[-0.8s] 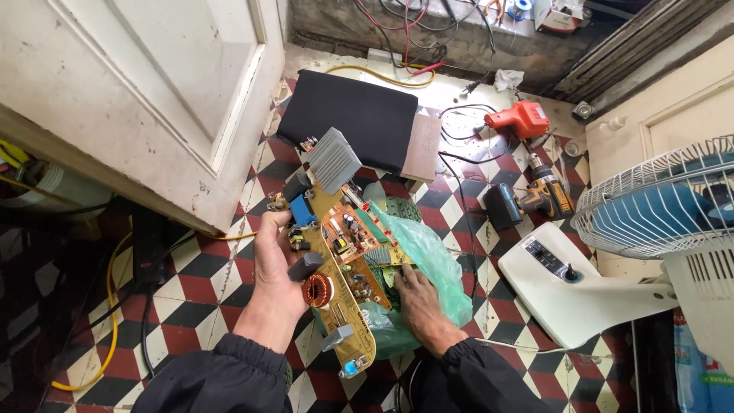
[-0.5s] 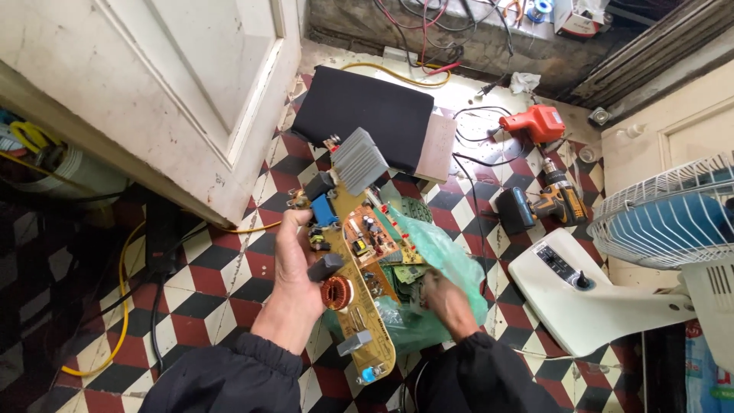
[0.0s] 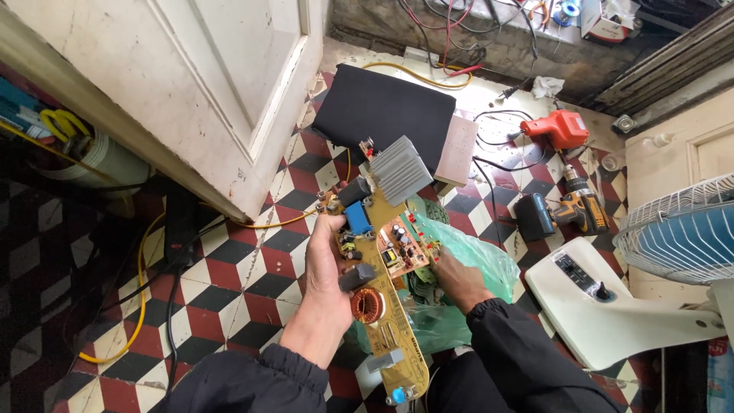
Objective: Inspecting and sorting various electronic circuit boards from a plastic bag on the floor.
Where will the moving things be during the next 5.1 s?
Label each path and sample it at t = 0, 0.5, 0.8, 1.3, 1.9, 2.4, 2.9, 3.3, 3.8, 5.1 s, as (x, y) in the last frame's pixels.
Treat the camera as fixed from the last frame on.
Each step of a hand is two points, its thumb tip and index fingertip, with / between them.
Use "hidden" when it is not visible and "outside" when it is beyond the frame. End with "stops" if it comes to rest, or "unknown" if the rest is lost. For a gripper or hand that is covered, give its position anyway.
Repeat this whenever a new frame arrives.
long circuit board with heatsink and copper coil, bunched with smaller boards: (382, 259) (378, 253) (388, 254) (407, 262) (396, 261) (365, 266) (375, 267) (376, 269) (364, 256) (415, 266)
yellow rectangular circuit board with silver heatsink: hidden hidden hidden hidden (441, 280) (418, 292) (411, 286) (410, 287) (434, 330) (495, 394)
small green circuit board: (423, 275) (437, 264) (423, 276) hidden hidden hidden hidden hidden hidden hidden
green plastic bag of circuit boards: (450, 281) (451, 285) (451, 285) (459, 278) (455, 292) (450, 290) (445, 289) (447, 290) (427, 297) (427, 297)
left hand: (345, 206)/(360, 216) (335, 211)/(356, 214) (356, 204)/(367, 215) (374, 206)/(385, 214) (365, 214)/(383, 221) (332, 223)/(357, 231) (337, 223)/(362, 229) (336, 225)/(360, 230) (328, 217)/(351, 226) (456, 387)/(465, 356)
right hand: (441, 269)/(434, 255) (449, 300)/(447, 291) (441, 275)/(437, 262) (454, 265)/(466, 243) (473, 269)/(473, 263) (435, 325)/(424, 314) (438, 302)/(426, 293) (437, 299)/(428, 296) (483, 367)/(475, 353) outside/(520, 412)

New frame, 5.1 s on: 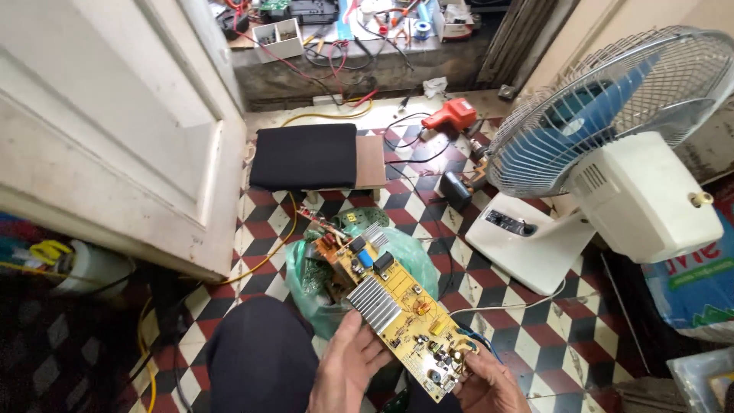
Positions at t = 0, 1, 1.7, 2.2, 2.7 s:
yellow rectangular circuit board with silver heatsink: (413, 327) (405, 371) (397, 373) (390, 365) (393, 364)
left hand: (355, 321)/(375, 304) (372, 387)/(384, 357) (362, 382)/(377, 354) (356, 382)/(370, 356) (357, 387)/(370, 360)
right hand: (470, 356)/(455, 340) (469, 384)/(456, 367) (464, 390)/(447, 367) (459, 390)/(459, 349) (455, 391)/(479, 346)

